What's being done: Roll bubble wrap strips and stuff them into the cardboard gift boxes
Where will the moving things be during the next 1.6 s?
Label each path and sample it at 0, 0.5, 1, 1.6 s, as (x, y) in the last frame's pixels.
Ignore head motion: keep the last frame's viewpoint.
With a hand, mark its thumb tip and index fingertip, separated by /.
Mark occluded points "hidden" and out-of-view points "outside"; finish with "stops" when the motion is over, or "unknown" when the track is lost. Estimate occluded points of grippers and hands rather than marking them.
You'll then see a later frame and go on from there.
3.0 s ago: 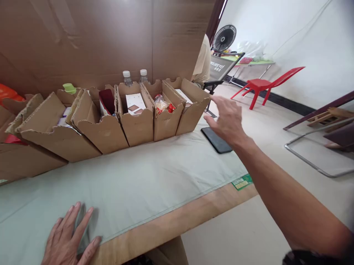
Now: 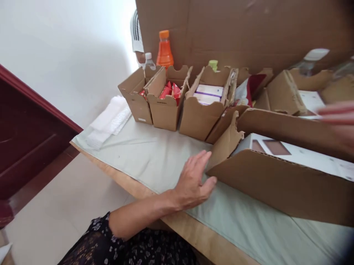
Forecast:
bubble wrap strip: (110, 118) (110, 112) (98, 119) (170, 180)
left hand: (212, 177)/(212, 153) (108, 126)/(104, 119) (116, 127)/(121, 124) (121, 139)/(123, 136)

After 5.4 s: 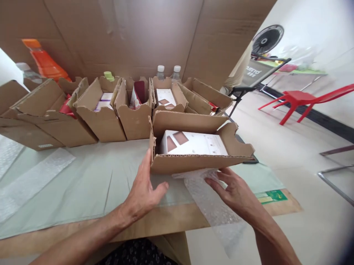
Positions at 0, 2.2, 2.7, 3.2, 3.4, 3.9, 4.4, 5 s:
cardboard box with white carton: (196, 145) (181, 146) (185, 143) (200, 136) stops
bubble wrap strip: (213, 206) hidden (223, 198) (225, 198) (217, 196) (183, 227) (130, 194) (136, 184)
left hand: (165, 179)/(156, 148) (149, 170)/(146, 158) (156, 177)/(152, 160) (164, 169)/(154, 144) (165, 197)/(157, 159) (124, 206)/(144, 195) (93, 130)/(103, 129) (127, 211)/(139, 197)
right hand: (208, 175)/(206, 179) (218, 136)/(213, 138) (214, 179)/(211, 183) (224, 174)/(225, 181) (231, 197)/(221, 194) (188, 212)/(177, 210) (147, 218)/(149, 208) outside/(140, 254)

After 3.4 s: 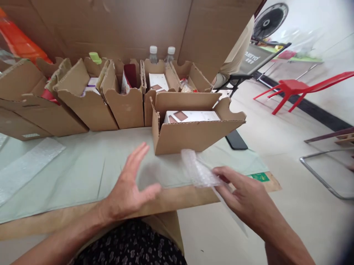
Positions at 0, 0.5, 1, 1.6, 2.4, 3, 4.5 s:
bubble wrap strip: (206, 178) (171, 206) (120, 180) (129, 171) (128, 155) (126, 161) (126, 166)
left hand: (156, 181)/(148, 146) (116, 191)/(135, 179) (78, 116)/(91, 117) (121, 196)/(132, 182) (119, 178)/(125, 169) (115, 183)/(120, 172) (111, 171)/(112, 161)
right hand: (218, 178)/(210, 176) (176, 193)/(166, 191) (138, 200)/(141, 192) (142, 242)/(131, 230) (145, 186)/(132, 180) (139, 182)/(135, 173) (136, 177)/(132, 170)

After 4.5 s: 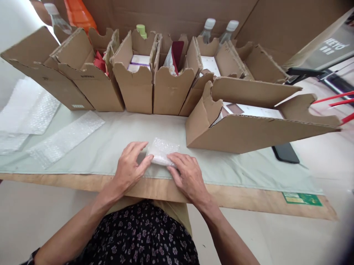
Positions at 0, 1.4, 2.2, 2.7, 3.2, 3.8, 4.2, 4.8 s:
cardboard box with white carton: (252, 118) (252, 118) (252, 118) (252, 118) (235, 147) (234, 160) (332, 162) (321, 141)
bubble wrap strip: (162, 152) hidden hidden (219, 112) (184, 140) (188, 160) hidden hidden
left hand: (150, 154)/(149, 145) (174, 180)/(183, 175) (175, 179)/(185, 176) (191, 153)/(188, 125) (185, 176)/(176, 148) (188, 213)/(178, 166) outside/(283, 209) (203, 180)/(213, 165)

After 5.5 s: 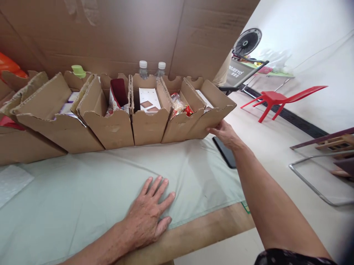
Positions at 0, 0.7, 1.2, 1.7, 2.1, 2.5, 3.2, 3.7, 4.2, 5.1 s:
cardboard box with white carton: (209, 107) (202, 109) stops
cardboard box with red snack bag: (181, 110) (206, 152) (237, 197) (116, 149) (108, 151) stops
bubble wrap strip: (13, 183) (13, 183) (13, 183) (13, 183) outside (56, 207) (57, 202) outside (121, 217) (128, 210)
left hand: (168, 220)/(175, 195) (153, 204)/(155, 175) (174, 210)/(163, 167) (93, 190)/(67, 165) (5, 210)/outside (34, 263)/(47, 232) outside unknown
right hand: (205, 128)/(209, 119) (233, 186)/(223, 179) (237, 233)/(236, 217) (150, 165)/(154, 156) (163, 186)/(165, 179) (140, 208)/(137, 201) (74, 207)/(65, 197) outside/(100, 249) (153, 236)/(149, 201) (155, 261)/(150, 227)

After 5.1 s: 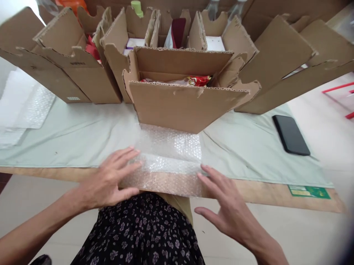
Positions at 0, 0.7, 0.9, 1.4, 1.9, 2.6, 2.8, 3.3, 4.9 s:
bubble wrap strip: (166, 160) (168, 176) (167, 170) (172, 177) (182, 192) (180, 169) (181, 168) (184, 164) hidden
left hand: (136, 182)/(141, 160) (133, 165)/(133, 168) (135, 155)/(132, 151) (139, 153)/(138, 155) (177, 190)/(183, 183) (165, 173)/(173, 166) (167, 174)/(171, 167) (166, 164)/(170, 161) (151, 113)/(163, 112)
right hand: (196, 194)/(195, 172) (206, 175)/(200, 175) (198, 165)/(201, 160) (198, 183)/(197, 175) (181, 215)/(175, 201) (191, 202)/(194, 177) (185, 194)/(177, 184) (193, 175)/(189, 168) unknown

